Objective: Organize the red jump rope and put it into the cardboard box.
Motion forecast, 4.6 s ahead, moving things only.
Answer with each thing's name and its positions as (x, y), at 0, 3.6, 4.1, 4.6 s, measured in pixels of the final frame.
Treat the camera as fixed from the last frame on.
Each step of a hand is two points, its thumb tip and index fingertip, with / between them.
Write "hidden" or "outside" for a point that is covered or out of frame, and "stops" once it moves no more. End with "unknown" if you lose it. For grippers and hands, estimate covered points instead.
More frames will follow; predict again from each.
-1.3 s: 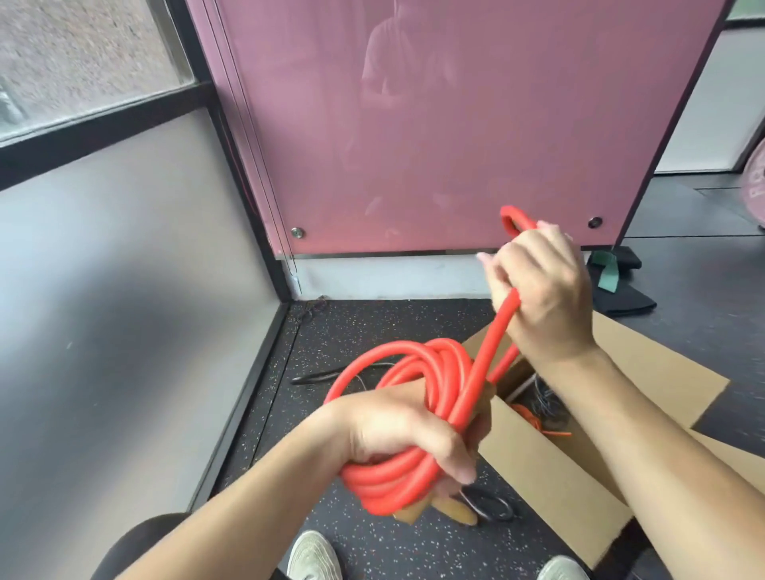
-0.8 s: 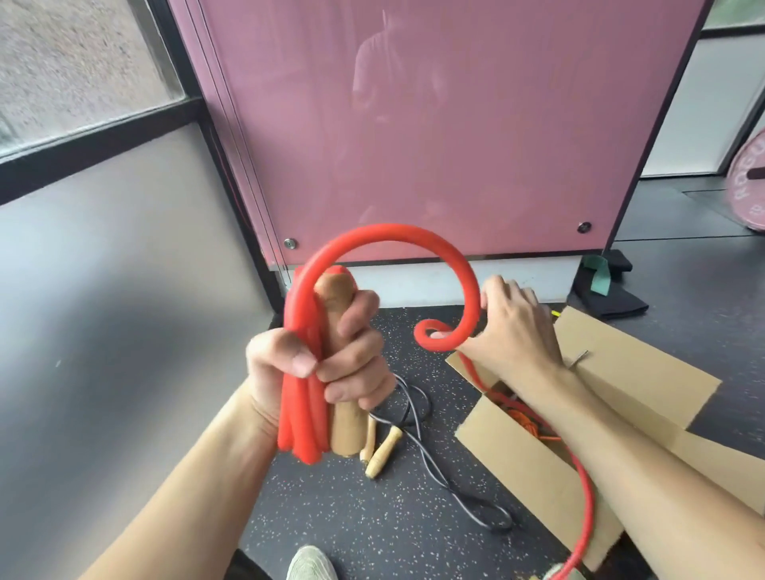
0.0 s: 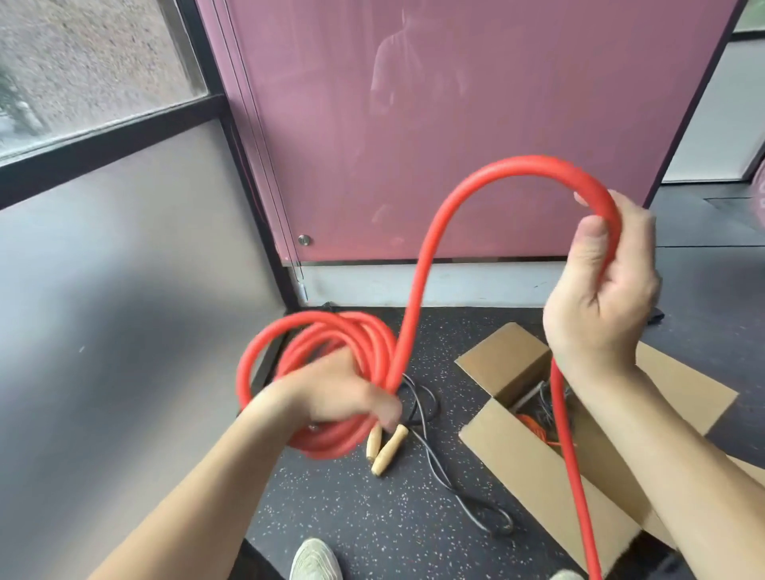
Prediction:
red jump rope with wooden handles: (341, 377) hidden hidden (436, 376)

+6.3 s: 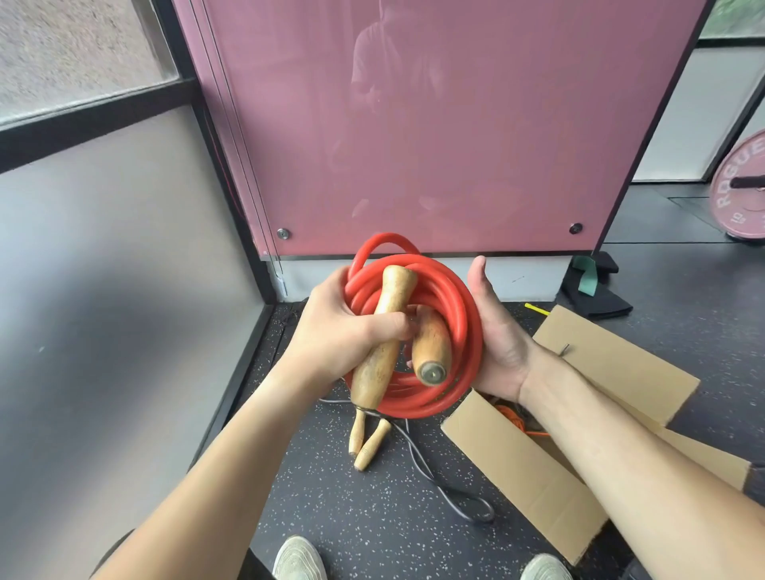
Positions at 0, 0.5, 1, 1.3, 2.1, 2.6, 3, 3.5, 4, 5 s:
red jump rope with wooden handles: (412, 335) (406, 319) (419, 319) (427, 324) (396, 326) (406, 339) (410, 326) (421, 315) (439, 313) (440, 346)
left hand: (409, 329)/(392, 282) (416, 324)/(385, 277) (432, 353)/(409, 289) (449, 353)/(419, 291) (394, 324)/(387, 290) (418, 343)/(390, 296) (431, 342)/(406, 284) (423, 326)/(414, 287) (419, 333)/(421, 309) (413, 330)/(424, 312)
right hand: (470, 252)/(412, 284) (412, 320)/(401, 309) (420, 333)/(430, 302) (431, 363)/(422, 325) (491, 315)/(489, 289) (434, 353)/(425, 319) (468, 351)/(484, 337) (484, 295)/(479, 294) (506, 270)/(493, 277) (475, 326)/(479, 332)

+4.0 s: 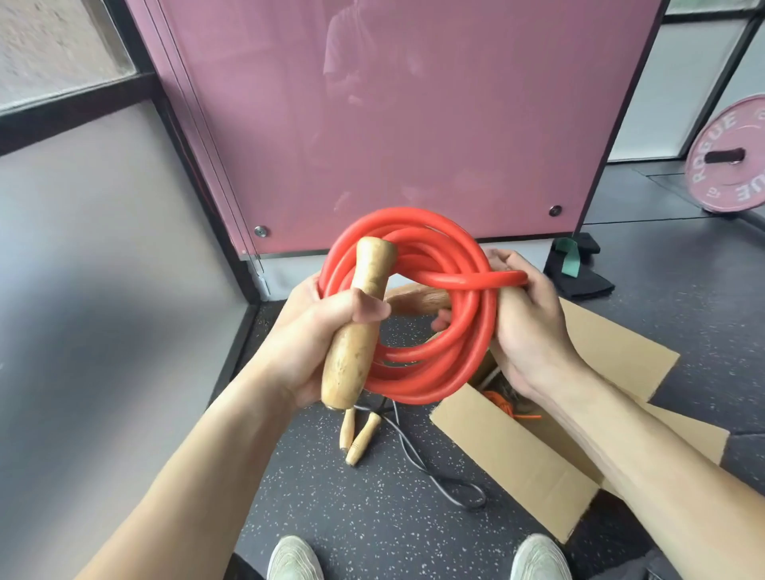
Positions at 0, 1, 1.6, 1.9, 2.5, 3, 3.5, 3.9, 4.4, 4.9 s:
red jump rope with wooden handles: (406, 305) (411, 339) (432, 313) (442, 321) (438, 323) (405, 330) (407, 325) (412, 320) (423, 347) (500, 319)
left hand: (382, 327)/(383, 303) (374, 325)/(393, 305) (394, 341)/(404, 296) (401, 348)/(404, 305) (429, 317)/(401, 288) (398, 298)/(379, 291) (397, 263)/(382, 281) (397, 273)/(388, 289) (416, 304)/(402, 332) (418, 308)/(419, 322)
right hand: (475, 257)/(462, 264) (449, 316)/(452, 321) (477, 285)/(464, 286) (498, 251)/(438, 294) (493, 266)/(430, 290) (466, 282)/(440, 293) (417, 353)/(399, 326) (415, 329)/(424, 304) (444, 330)/(451, 312) (531, 302)/(540, 294)

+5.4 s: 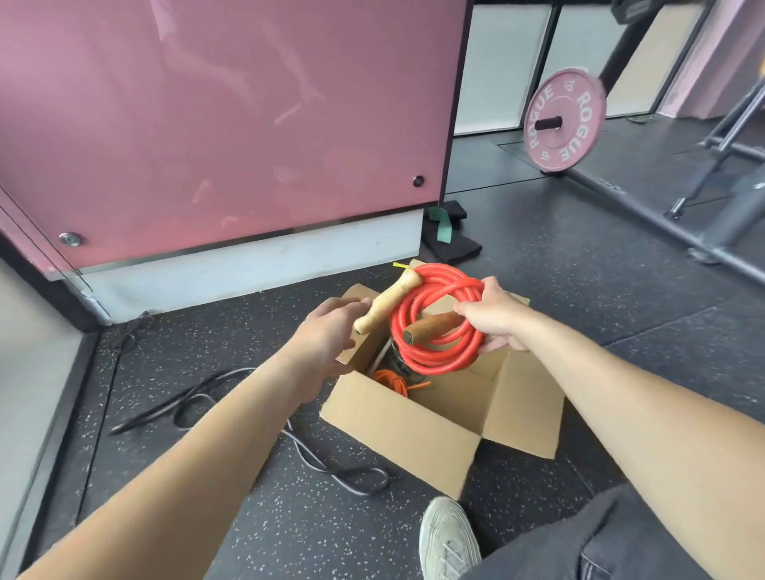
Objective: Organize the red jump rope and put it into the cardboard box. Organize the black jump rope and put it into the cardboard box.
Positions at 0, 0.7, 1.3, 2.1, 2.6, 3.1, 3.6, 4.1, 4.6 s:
red jump rope with wooden handles: (435, 318) (455, 372) (450, 381) (451, 372) stops
black jump rope with wooden handles: (245, 413) (245, 413) (245, 413) (248, 410) (246, 416) (257, 360) (309, 338) (282, 346) (280, 357)
left hand: (373, 297)/(369, 299) (428, 373)/(422, 376) (423, 372)/(419, 379) (246, 446)/(240, 436) (230, 475)/(234, 463) (95, 387)/(126, 378) (38, 386)/(68, 389) (220, 343)/(246, 353) (216, 339)/(219, 364)
right hand: (454, 301)/(470, 290) (461, 353)/(468, 338) (448, 349)/(452, 334) (282, 470)/(273, 451) (246, 436)/(259, 422) (211, 400)/(232, 385) (312, 360)/(269, 341) (239, 331)/(203, 287) (222, 329)/(207, 305)

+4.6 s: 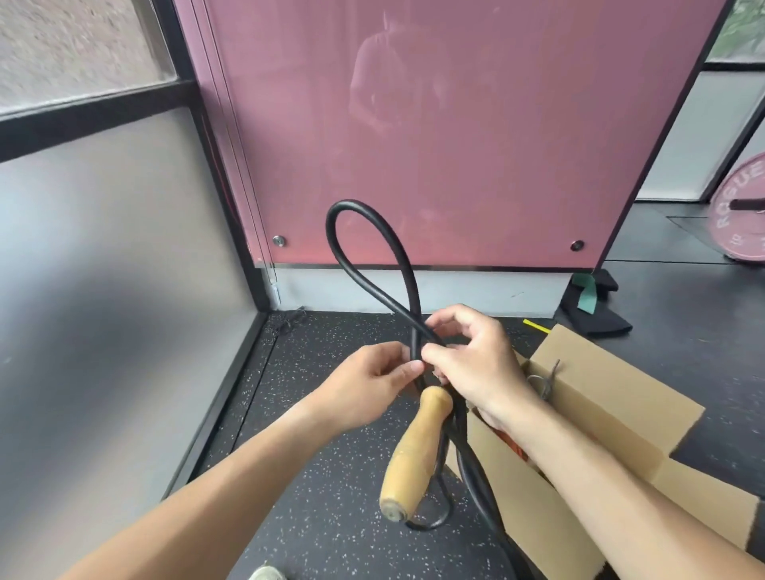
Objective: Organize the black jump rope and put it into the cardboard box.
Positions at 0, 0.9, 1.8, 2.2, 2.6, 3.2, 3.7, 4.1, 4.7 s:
black jump rope with wooden handles: (424, 383) (363, 378) (352, 439) (372, 443) (360, 448) (405, 430) (428, 430) (384, 424) (418, 432)
left hand: (421, 358)/(416, 379) (357, 293)/(362, 313) (385, 330)/(397, 350) (246, 282)/(268, 289) (254, 299)/(267, 310) (363, 290)/(375, 323) (431, 403)/(433, 385) (337, 266)/(352, 292) (402, 331)/(406, 361)
right hand: (429, 352)/(425, 330) (494, 319)/(508, 325) (386, 360)/(399, 358) (434, 388)/(467, 408) (561, 297)/(595, 331) (429, 331)/(446, 338) (487, 258)/(476, 295) (365, 448)/(361, 421) (406, 303)/(403, 299)

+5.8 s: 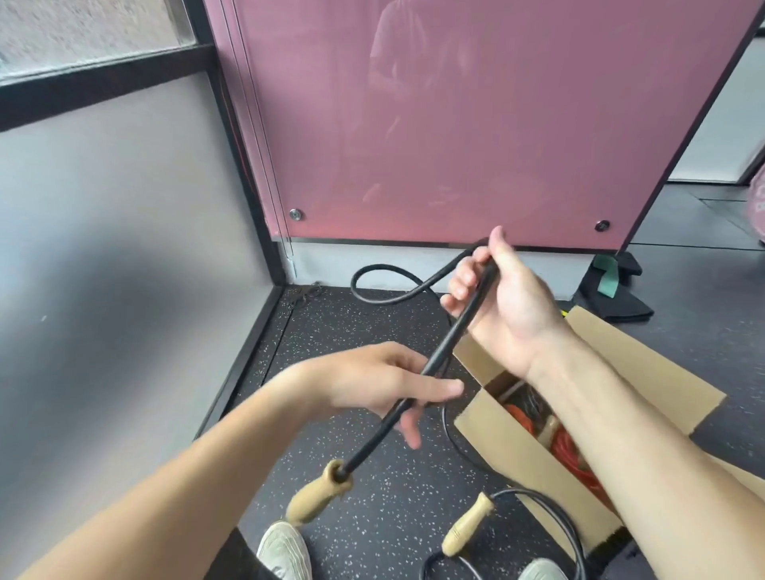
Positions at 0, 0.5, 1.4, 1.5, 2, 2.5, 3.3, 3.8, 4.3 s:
black jump rope with wooden handles: (436, 365) (428, 409) (356, 382) (347, 374) (398, 379) (434, 389) (302, 324) (330, 297) (353, 317)
left hand: (457, 383)/(413, 405) (420, 310)/(384, 347) (251, 200)/(296, 232) (228, 196)/(262, 223) (384, 291)/(377, 320) (460, 341)/(466, 394) (327, 225)/(303, 265) (326, 239)/(322, 287) (353, 274)/(365, 311)
right hand: (501, 227)/(488, 258) (418, 296)/(414, 316) (344, 395)/(358, 421) (339, 407)/(355, 419) (415, 345)/(407, 345) (427, 321)/(434, 328) (342, 413)/(360, 400) (425, 307)/(426, 321) (432, 289)/(432, 314)

